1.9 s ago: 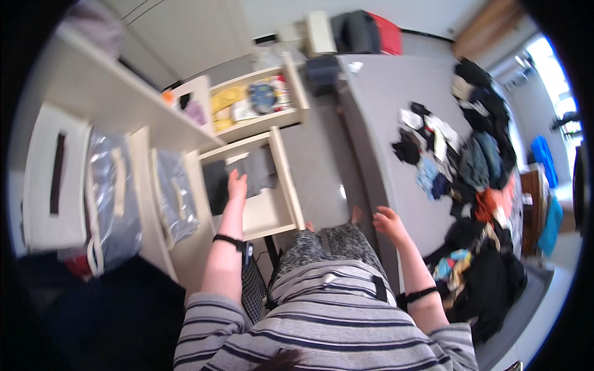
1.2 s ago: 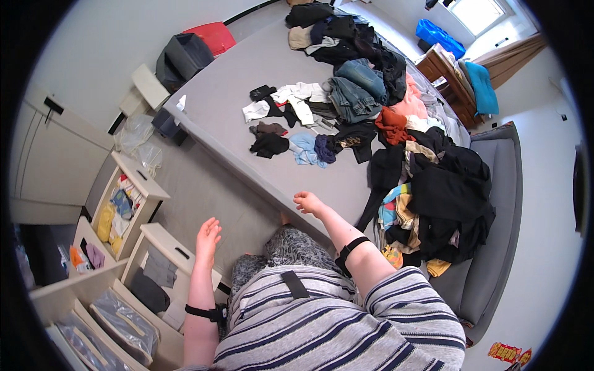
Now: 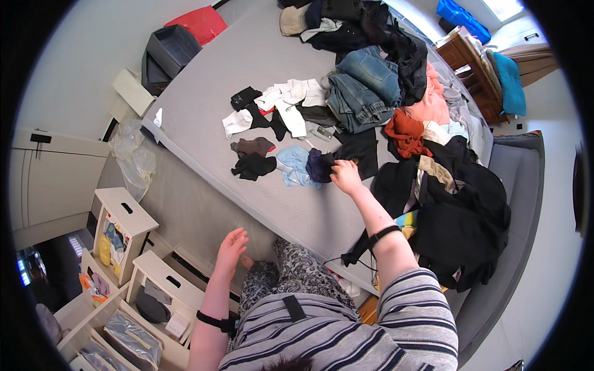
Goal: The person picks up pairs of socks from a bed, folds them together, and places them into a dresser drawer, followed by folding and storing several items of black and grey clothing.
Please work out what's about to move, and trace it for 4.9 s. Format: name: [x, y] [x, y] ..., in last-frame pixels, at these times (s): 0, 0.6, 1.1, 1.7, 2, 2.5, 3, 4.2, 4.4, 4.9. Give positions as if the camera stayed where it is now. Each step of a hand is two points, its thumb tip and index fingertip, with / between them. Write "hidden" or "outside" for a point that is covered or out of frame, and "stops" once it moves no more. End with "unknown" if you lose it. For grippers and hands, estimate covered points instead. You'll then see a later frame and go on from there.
black underwear with gold print: [340, 160] [207, 303] [170, 313] [161, 359] [172, 343] [157, 328] [172, 369] [181, 310] [191, 292] [176, 311]
left hand: [249, 237]/[248, 229] [287, 195]/[280, 174] [232, 197]/[226, 185] [227, 221]/[218, 210] [203, 212]/[193, 209] [209, 227]/[181, 222] [228, 231]/[222, 223] [216, 251]/[212, 250] [222, 250]/[216, 250] [214, 240]/[204, 234]
right hand: [340, 172]/[339, 166] [313, 179]/[307, 174] [268, 192]/[257, 168] [259, 198]/[252, 190] [228, 196]/[221, 184] [213, 206]/[194, 202] [201, 196]/[177, 177] [246, 198]/[248, 196] [265, 190]/[266, 189] [298, 185]/[299, 184]

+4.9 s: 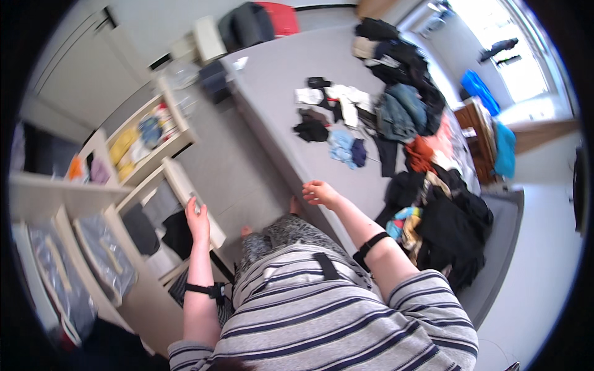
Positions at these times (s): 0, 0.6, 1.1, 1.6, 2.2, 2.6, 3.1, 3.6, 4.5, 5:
plain black underwear: [386, 153] [386, 153] [386, 153] [389, 157] [414, 145] [393, 162] [293, 190] [278, 176] [286, 165] [301, 179]
left hand: [211, 207]/[201, 198] [251, 206]/[252, 199] [253, 231]/[254, 225] [246, 243]/[246, 237] [281, 213]/[279, 200] [305, 191]/[311, 174] [231, 176]/[238, 167] [203, 182]/[214, 170] [234, 165]/[227, 159] [275, 164]/[277, 146]
right hand: [312, 182]/[311, 183] [338, 210]/[340, 209] [341, 200]/[352, 192] [357, 195]/[360, 192] [356, 215]/[349, 206] [335, 195]/[324, 188] [321, 172]/[321, 168] [337, 141]/[335, 145] [334, 132]/[327, 130] [306, 152]/[300, 139]

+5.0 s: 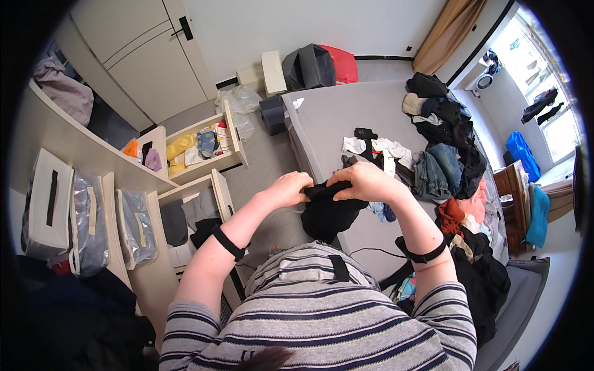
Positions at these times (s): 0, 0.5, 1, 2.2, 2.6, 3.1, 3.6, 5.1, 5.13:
plain black underwear: [329, 210] [314, 199] [305, 196] [303, 203] [281, 190] [262, 214] [249, 223] [206, 234] [206, 234]
left hand: [315, 200]/[320, 184] [310, 178]/[309, 178] [245, 193]/[237, 190] [289, 196]/[287, 180] [289, 177]/[295, 177] [265, 194]/[287, 194] [261, 213]/[270, 205] [247, 242]/[247, 244] [249, 243]/[247, 245]
right hand: [343, 192]/[340, 180] [355, 211]/[362, 194] [378, 194]/[386, 186] [331, 179]/[320, 162] [305, 189]/[306, 166] [301, 213]/[284, 199] [273, 199]/[272, 190] [319, 215]/[318, 214] [321, 214]/[319, 213]

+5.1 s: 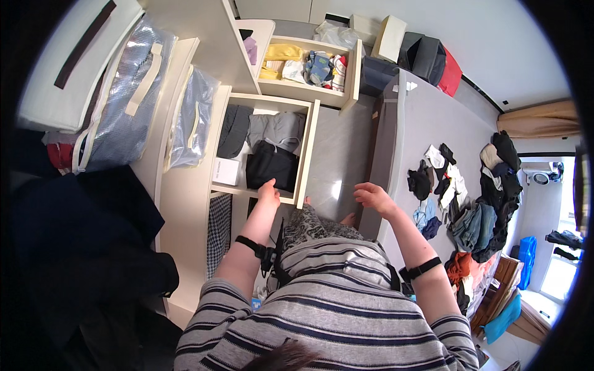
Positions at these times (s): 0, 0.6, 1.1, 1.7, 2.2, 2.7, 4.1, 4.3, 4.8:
navy blue underwear: [431, 227] [431, 227] [431, 227] [412, 222] [435, 205] [414, 187] [286, 122] stops
left hand: [275, 173]/[270, 174] [271, 160]/[266, 146] [309, 185]/[313, 180] [301, 216]/[304, 212] [332, 210]/[334, 201] [357, 186]/[360, 166] [288, 127]/[287, 119] [308, 149]/[311, 143] [303, 181]/[307, 178]
right hand: [364, 187]/[361, 184] [366, 213]/[365, 210] [374, 236]/[374, 235] [373, 226]/[374, 226] [393, 220]/[393, 215] [377, 202]/[393, 179] [377, 216]/[378, 206] [366, 218]/[368, 209] [360, 227]/[363, 225]

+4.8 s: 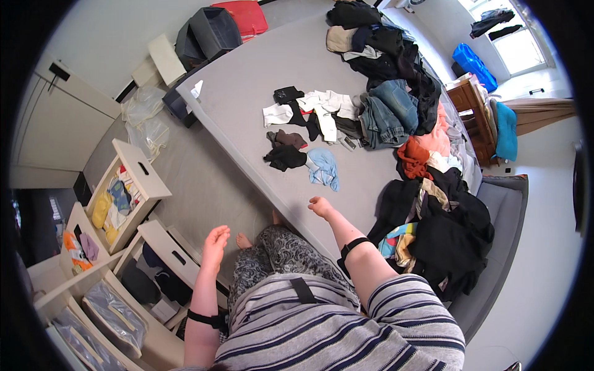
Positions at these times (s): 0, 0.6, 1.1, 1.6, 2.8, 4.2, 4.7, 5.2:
light blue underwear: [323, 168] [321, 171] [323, 174] [283, 180] [216, 242] [176, 273] [148, 270] [148, 270]
left hand: [232, 234]/[233, 227] [250, 259]/[252, 253] [252, 258]/[254, 252] [265, 211]/[256, 194] [239, 172]/[249, 169] [200, 237]/[199, 231] [180, 246]/[174, 245] [209, 214]/[208, 206]
right hand: [313, 205]/[315, 199] [302, 198]/[302, 192] [310, 192]/[312, 191] [297, 186]/[295, 179] [253, 188]/[252, 161] [264, 182]/[255, 171] [279, 192]/[271, 181] [285, 206]/[280, 192]

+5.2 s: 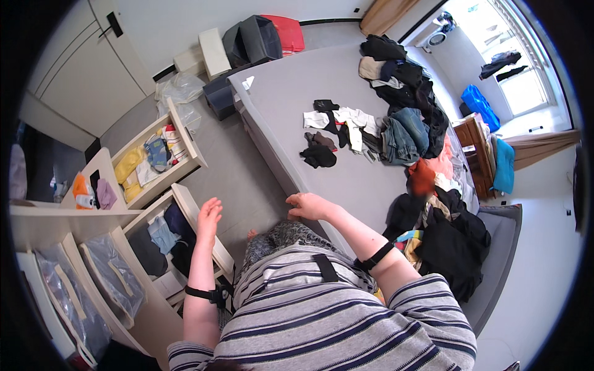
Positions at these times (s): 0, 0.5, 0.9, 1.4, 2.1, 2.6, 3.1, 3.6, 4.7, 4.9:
stack of folded jeans and trousers: [405, 135] [405, 135] [405, 135] [405, 135] [401, 152] [422, 155] [428, 158] [423, 160] [413, 163] [413, 163]
pile of white and dark socks: [343, 123] [343, 123] [343, 123] [343, 123] [343, 123] [343, 123] [335, 152] [310, 162] [302, 161] [302, 161]
dark brown and black socks: [319, 150] [319, 150] [319, 150] [319, 150] [319, 150] [319, 150] [319, 150] [319, 150] [294, 183] [305, 181]
left hand: [221, 207]/[221, 199] [231, 223]/[230, 220] [243, 224]/[242, 222] [263, 217]/[262, 216] [284, 216]/[284, 213] [306, 203]/[309, 194] [357, 213]/[370, 198] [324, 210]/[324, 210] [272, 215]/[260, 200] [283, 209]/[275, 203]
right hand: [298, 210]/[296, 197] [299, 216]/[298, 207] [306, 216]/[307, 211] [332, 210]/[336, 205] [356, 191]/[357, 183] [413, 197]/[414, 194] [436, 190]/[436, 181] [426, 185]/[425, 178] [314, 243]/[316, 227] [317, 225]/[317, 222]

